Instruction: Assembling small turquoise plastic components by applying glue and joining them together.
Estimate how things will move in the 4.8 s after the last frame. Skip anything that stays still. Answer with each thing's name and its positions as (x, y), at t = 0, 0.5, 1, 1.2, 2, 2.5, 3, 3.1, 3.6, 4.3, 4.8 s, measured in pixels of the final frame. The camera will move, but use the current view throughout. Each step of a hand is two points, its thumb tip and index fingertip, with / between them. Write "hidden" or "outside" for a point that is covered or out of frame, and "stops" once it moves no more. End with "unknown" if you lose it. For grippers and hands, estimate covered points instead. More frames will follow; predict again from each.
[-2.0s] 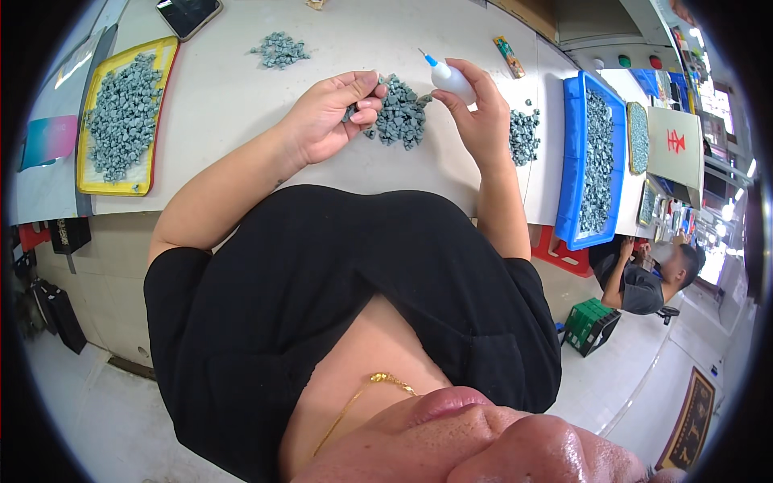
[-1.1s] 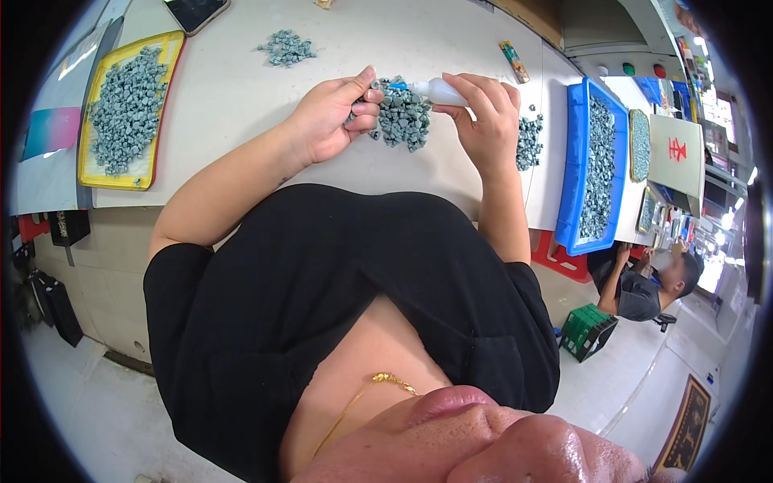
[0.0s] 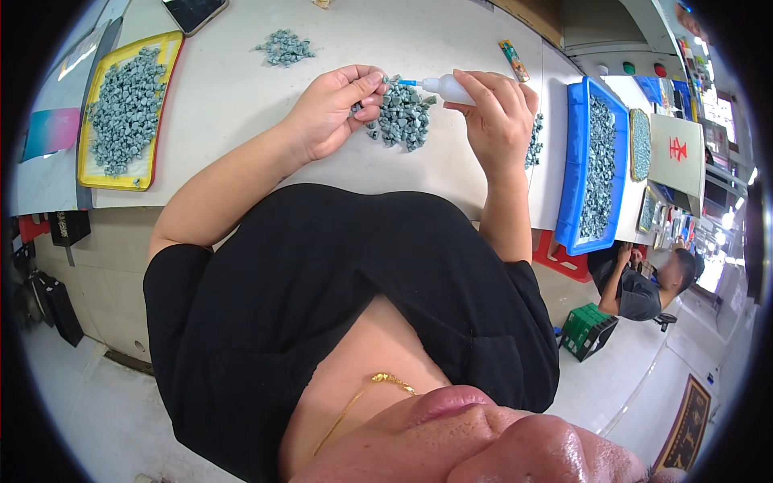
white glue bottle with blue nozzle: (454, 88) (456, 91) (481, 77) (481, 79) (479, 81) (479, 81) (479, 81) (479, 81) (479, 81) (479, 81) (469, 92)
handful of turquoise plastic components: (355, 109) (357, 111) (354, 114) (351, 113) (359, 121) (359, 126) (359, 126) (359, 126) (361, 124) (361, 119) (356, 117)
small turquoise plastic piece: hidden hidden hidden hidden (530, 85) (417, 97) (405, 102) (405, 102) (396, 99) hidden hidden
left hand: (378, 75)/(384, 79) (381, 77)/(387, 82) (379, 81)/(387, 85) (377, 81)/(386, 84) (388, 86)/(395, 95) (391, 91)/(403, 101) (392, 93)/(398, 104) (391, 94)/(397, 105) (387, 89)/(390, 101) (388, 88)/(401, 93) (384, 89)/(400, 87)
right hand: (453, 96)/(461, 76) (460, 99)/(464, 79) (467, 85)/(484, 66) (478, 85)/(494, 66) (534, 96)/(533, 86) (420, 104)/(424, 90) (416, 119)/(413, 102) (414, 120)/(414, 103) (398, 116)/(405, 103) (489, 86)/(515, 68) (455, 94)/(474, 87)

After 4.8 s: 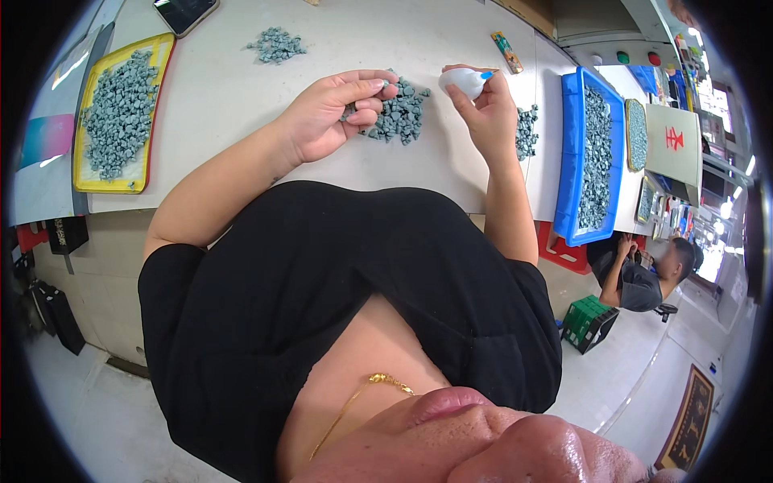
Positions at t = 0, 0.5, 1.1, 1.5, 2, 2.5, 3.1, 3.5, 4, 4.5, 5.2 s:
white glue bottle with blue nozzle: (463, 83) (456, 81) (455, 83) (453, 85) (465, 81) (468, 69) stops
small turquoise plastic piece: hidden hidden hidden hidden hidden hidden hidden (508, 83) (425, 83) (416, 82) (397, 87)
left hand: (377, 82)/(393, 80) (373, 74)/(385, 72) (375, 75)/(380, 85) (376, 75)/(385, 82) (374, 75)/(385, 79) (375, 81)/(382, 91) (373, 84)/(377, 96) (378, 83)/(379, 96) (380, 87)/(386, 95) stops
right hand: (449, 87)/(468, 79) (442, 92)/(460, 69) (462, 91)/(465, 73) (470, 91)/(462, 74) (473, 87)/(476, 72) (479, 78)/(494, 62) (502, 107)/(499, 97) (517, 92)/(516, 79) (434, 93)/(432, 76) (429, 85)/(425, 73) (404, 99)/(406, 83)

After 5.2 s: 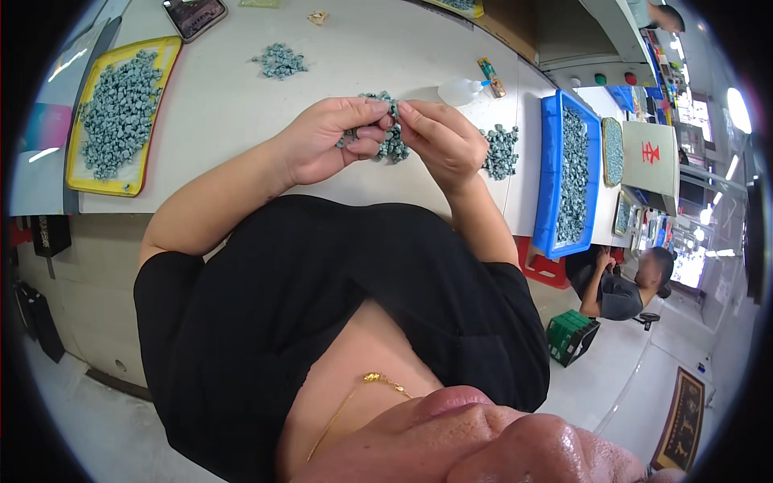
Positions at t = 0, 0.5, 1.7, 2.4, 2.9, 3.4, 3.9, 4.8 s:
white glue bottle with blue nozzle: (459, 92) (459, 92) (459, 92) (440, 102) (442, 103) (440, 108) (438, 111) (450, 96)
handful of turquoise plastic components: (348, 138) (349, 140) (355, 129) (355, 124) (352, 132) hidden hidden hidden
left hand: (380, 101)/(383, 120) (381, 108)/(383, 123) (375, 94)/(380, 113) (373, 90)/(385, 108) (376, 99)/(386, 111) (366, 80)/(357, 108) (370, 83)/(353, 115) (370, 87)/(362, 115)
right hand: (400, 119)/(404, 105) (399, 124)/(406, 110) (454, 97)/(471, 82) (431, 108)/(442, 84) (429, 111)/(442, 87) (430, 117)/(444, 91) (440, 118)/(442, 94) (444, 102)/(460, 85)

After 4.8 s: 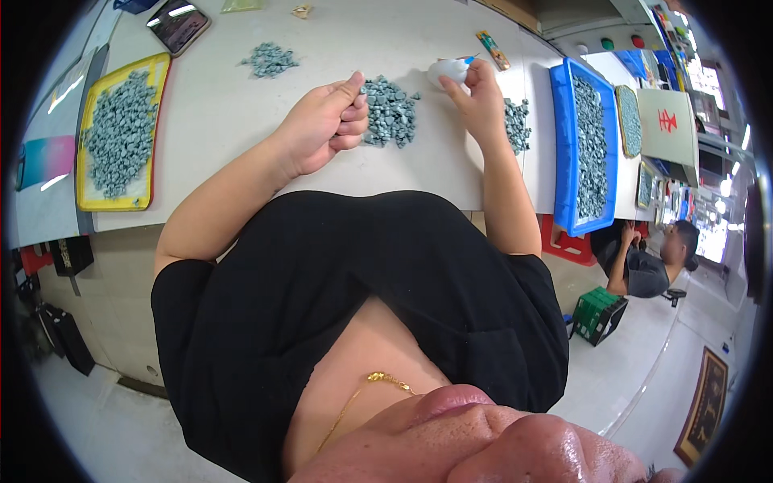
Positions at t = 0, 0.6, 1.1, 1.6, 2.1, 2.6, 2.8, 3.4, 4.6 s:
white glue bottle with blue nozzle: (448, 72) (447, 73) (447, 73) (447, 73) (447, 73) (447, 73) (447, 73) (447, 73) (442, 89)
small turquoise plastic piece: hidden hidden (484, 96) (404, 95) (394, 91) (387, 91) (382, 94) hidden hidden
left hand: (360, 73)/(356, 103) (367, 80)/(360, 108) (381, 78)/(370, 105) (378, 77)/(370, 107) (377, 70)/(374, 103) (378, 72)/(378, 103) (375, 75)/(380, 105) (381, 73)/(368, 104) (377, 76)/(395, 81)
right hand: (445, 80)/(459, 61) (488, 107)/(483, 97) (485, 105)/(486, 94) (419, 110)/(419, 97) (399, 101)/(403, 90) (388, 108)/(393, 92) (379, 110)/(388, 100) (474, 77)/(498, 57) (426, 101)/(440, 74)

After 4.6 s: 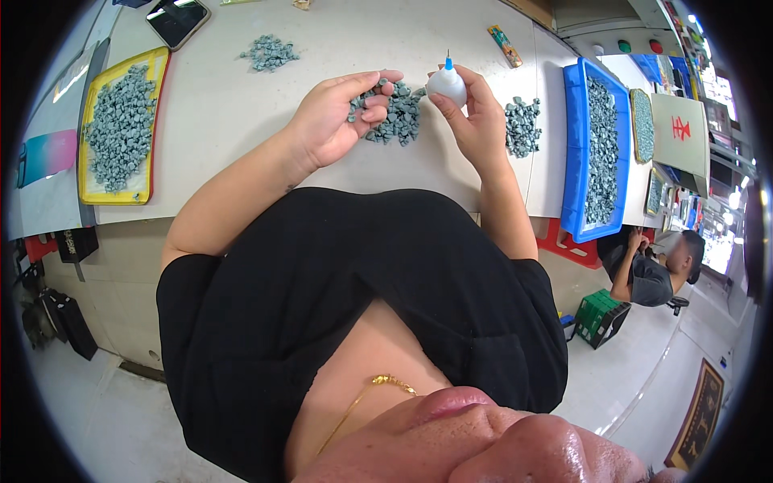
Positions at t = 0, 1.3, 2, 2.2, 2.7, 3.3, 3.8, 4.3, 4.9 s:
white glue bottle with blue nozzle: (447, 87) (455, 88) (459, 86) (458, 86) (459, 86) (461, 71) stops
handful of turquoise plastic components: (358, 105) (357, 118) hidden hidden hidden hidden hidden hidden (359, 124)
small turquoise plastic piece: hidden hidden hidden hidden hidden hidden (513, 94) (455, 89) (412, 90)
left hand: (378, 71)/(398, 77) (377, 76)/(385, 84) (376, 69)/(379, 89) (378, 72)/(378, 93) (380, 73)/(380, 95) (385, 83)/(392, 97) stops
right hand: (430, 98)/(446, 71) (437, 100)/(449, 69) (459, 94)/(462, 70) (465, 92)/(461, 71) (476, 88)/(465, 69) (476, 79)/(485, 62) (520, 99)/(517, 93) (465, 93)/(470, 78) (427, 90)/(425, 79)

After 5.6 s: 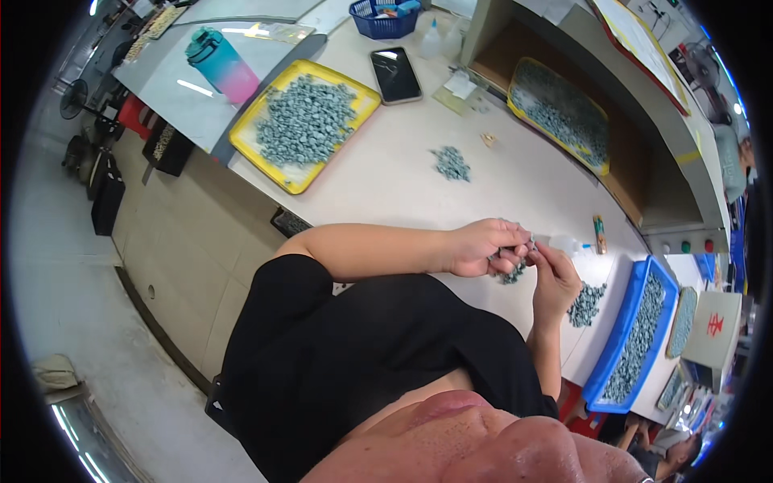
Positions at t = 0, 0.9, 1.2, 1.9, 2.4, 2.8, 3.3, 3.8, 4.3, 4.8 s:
left hand: (526, 233)/(525, 243) (522, 234)/(520, 245) (520, 228)/(518, 241) (520, 229)/(513, 241) (517, 229)/(511, 238) (513, 232)/(516, 236) (514, 229)/(523, 239) (519, 225)/(527, 231) (515, 214)/(513, 230) (515, 217)/(515, 234)
right hand: (535, 253)/(537, 244) (538, 250)/(544, 241) (534, 248)/(543, 241) (521, 252)/(529, 243) (546, 248)/(550, 240) (563, 243)/(585, 229) (564, 244)/(578, 229) (546, 250)/(568, 232) (550, 255)/(568, 241) (560, 254)/(567, 241)

